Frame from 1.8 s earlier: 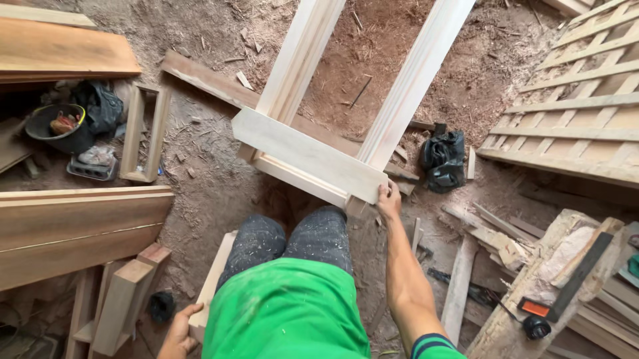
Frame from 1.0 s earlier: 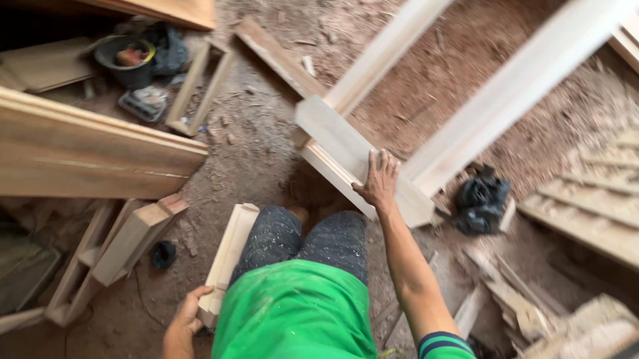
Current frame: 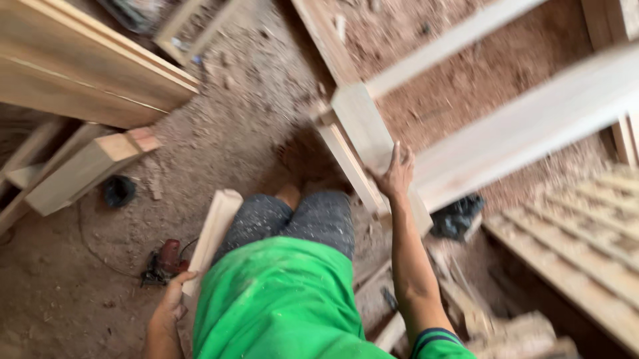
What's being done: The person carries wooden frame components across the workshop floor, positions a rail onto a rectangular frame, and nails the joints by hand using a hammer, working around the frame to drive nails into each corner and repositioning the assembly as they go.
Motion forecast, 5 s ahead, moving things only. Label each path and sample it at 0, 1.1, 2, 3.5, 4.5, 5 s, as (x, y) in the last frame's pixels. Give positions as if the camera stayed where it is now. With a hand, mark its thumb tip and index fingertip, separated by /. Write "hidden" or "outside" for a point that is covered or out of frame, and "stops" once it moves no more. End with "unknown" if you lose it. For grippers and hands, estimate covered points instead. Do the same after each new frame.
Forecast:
pale wooden rail with pointed ends: (379, 158) (380, 159) outside stops
pale wooden rail with pointed ends: (210, 244) (235, 255) (201, 283) outside outside outside
left hand: (198, 268)/(210, 270) (224, 276)/(227, 275) (207, 286)/(214, 294) outside/(216, 8) outside outside
right hand: (366, 163)/(398, 139) (418, 221)/(411, 228) (306, 253)/(312, 256) (364, 106)/(372, 115) outside outside

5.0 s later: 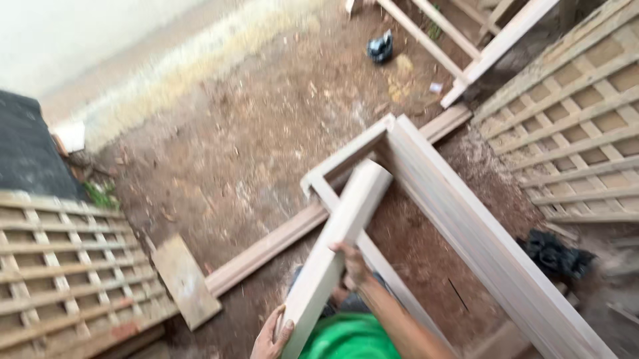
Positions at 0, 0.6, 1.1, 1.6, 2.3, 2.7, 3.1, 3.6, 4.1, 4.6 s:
pale wooden rail with pointed ends: (332, 259) (366, 215) (377, 185) (376, 179) (377, 175) (377, 175) (377, 177) (374, 173) (367, 166) (360, 145)
left hand: (292, 322)/(284, 304) (311, 246)/(313, 243) (333, 207)/(332, 203) (330, 197)/(325, 198) (323, 186)/(317, 195) (322, 188)/(320, 195) (324, 192)/(315, 197) (350, 186)/(347, 160) (360, 210)/(363, 175) (359, 319)/(366, 305)
right hand: (334, 247)/(331, 239) (386, 197)/(380, 193) (391, 156)/(386, 153) (386, 153)/(383, 154) (330, 223)/(347, 205) (335, 215)/(349, 205) (334, 220)/(348, 208) (354, 236)/(364, 229) (346, 313)/(348, 321) outside

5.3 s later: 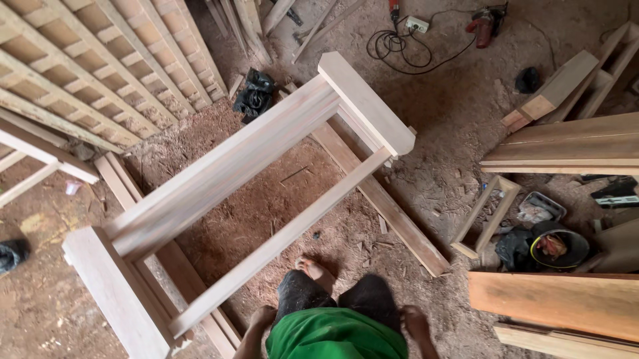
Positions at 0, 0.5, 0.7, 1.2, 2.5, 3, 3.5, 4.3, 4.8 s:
pale wooden rail with pointed ends: (366, 103) (366, 103) (366, 103) (366, 103) (365, 131) (364, 106) (367, 112) (362, 109) (364, 122)
left hand: (284, 303)/(277, 306) (267, 259)/(261, 259) (267, 273)/(267, 278) (246, 197)/(243, 201) (309, 125)/(302, 112) (311, 121)/(302, 114) (313, 113)/(307, 105) (259, 120)/(259, 112) (253, 101)/(261, 93)
right hand: (392, 297)/(390, 300) (372, 247)/(371, 250) (361, 205)/(359, 209) (346, 68)/(348, 76) (373, 81)/(373, 88) (341, 66)/(348, 67) (340, 70)/(348, 75) (337, 68)/(352, 76) (342, 85)/(355, 88)

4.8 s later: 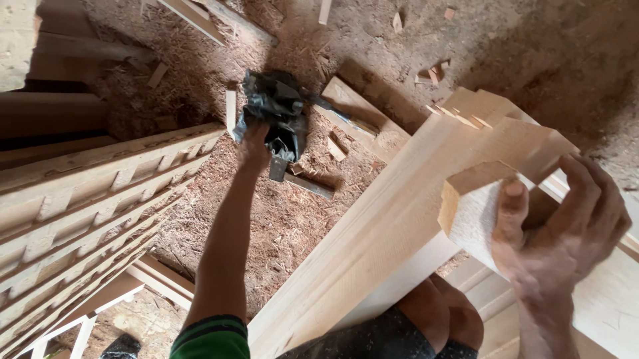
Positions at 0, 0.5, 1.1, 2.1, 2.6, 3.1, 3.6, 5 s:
pale wooden rail with pointed ends: (589, 294) (607, 292) (624, 294) (616, 298) (612, 282) (632, 296) stops
bunch of nails: hidden hidden hidden hidden (249, 164) (331, 246) (360, 291) (362, 275)
single steel nail: hidden hidden hidden hidden hidden (354, 284) (375, 350) (364, 320)
left hand: (267, 137)/(274, 113) (291, 124)/(289, 121) (292, 107)/(289, 106) (264, 155)/(264, 156) (257, 166)/(263, 168) (331, 255)/(342, 254) (368, 307)/(378, 297) (363, 282)/(374, 279)
right hand: (520, 203)/(557, 179) (526, 202)/(557, 185) (517, 188)/(551, 169) (512, 173)/(534, 170) (516, 164)/(536, 164) (386, 270)/(374, 262) (408, 339)/(404, 319) (375, 332)/(378, 327)

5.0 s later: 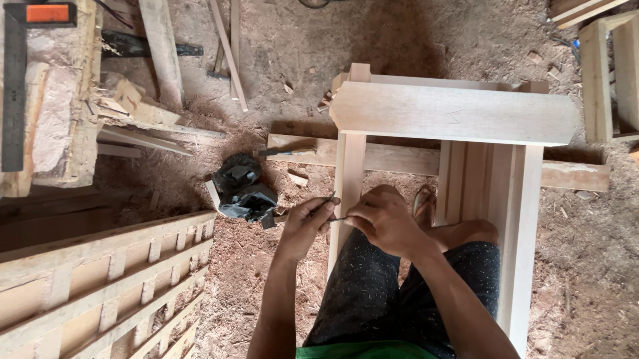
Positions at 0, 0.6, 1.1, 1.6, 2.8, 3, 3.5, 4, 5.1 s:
pale wooden rail with pointed ends: (454, 114) (454, 114) (454, 114) (454, 114) (431, 117) (438, 125) (449, 120) (455, 112) (455, 112)
hatchet-style hammer: (274, 219) (274, 219) (274, 219) (274, 219) (274, 219) (274, 219) (276, 238) (267, 262) outside
bunch of nails: (327, 203) (324, 216) (318, 212) (314, 214) hidden hidden hidden hidden (333, 89)
single steel nail: (338, 219) (350, 209) hidden hidden hidden hidden hidden hidden hidden
left hand: (329, 205)/(338, 204) (323, 207)/(339, 202) (320, 206)/(322, 194) (289, 206)/(308, 195) (291, 216)/(305, 228) (300, 203)/(309, 216) (284, 231)/(287, 235) (264, 260)/(268, 267) (338, 75)/(335, 84)
right hand: (348, 221)/(350, 219) (334, 219)/(327, 210) (330, 222)/(325, 211) (319, 222)/(321, 212) (347, 118)/(357, 94) (351, 123)/(360, 96) (350, 122)/(357, 98) (355, 158)/(356, 152) outside

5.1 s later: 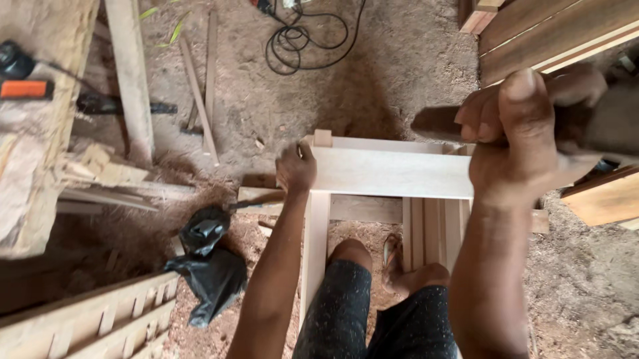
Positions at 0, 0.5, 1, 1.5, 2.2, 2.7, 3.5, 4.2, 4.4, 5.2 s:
hatchet-style hammer: (559, 120) (408, 150) (375, 184) (374, 187) (374, 187) (394, 136) (336, 131) (371, 169) (369, 174) (370, 174)
bunch of nails: (300, 152) (294, 156) (275, 150) (298, 141) (317, 148) (319, 152) (320, 168) hidden hidden (320, 168)
single steel nail: hidden hidden hidden hidden (316, 141) (320, 144) (322, 153) stops
left hand: (303, 140)/(302, 147) (301, 145)/(294, 153) (287, 149)/(284, 150) (305, 144)/(310, 139) (320, 151)/(316, 150) (315, 159)/(317, 154) (320, 160)/(323, 152) (307, 152)/(308, 145) (263, 194)/(272, 197) (321, 173)/(323, 168)
right hand: (521, 103)/(514, 112) (371, 140)/(377, 142) (371, 204)/(380, 206) (370, 204)/(378, 207) (369, 206)/(379, 209) (367, 167)/(378, 168) (349, 147)/(357, 141) (381, 193)/(384, 182) (378, 202)/(380, 193) (375, 201)/(379, 191)

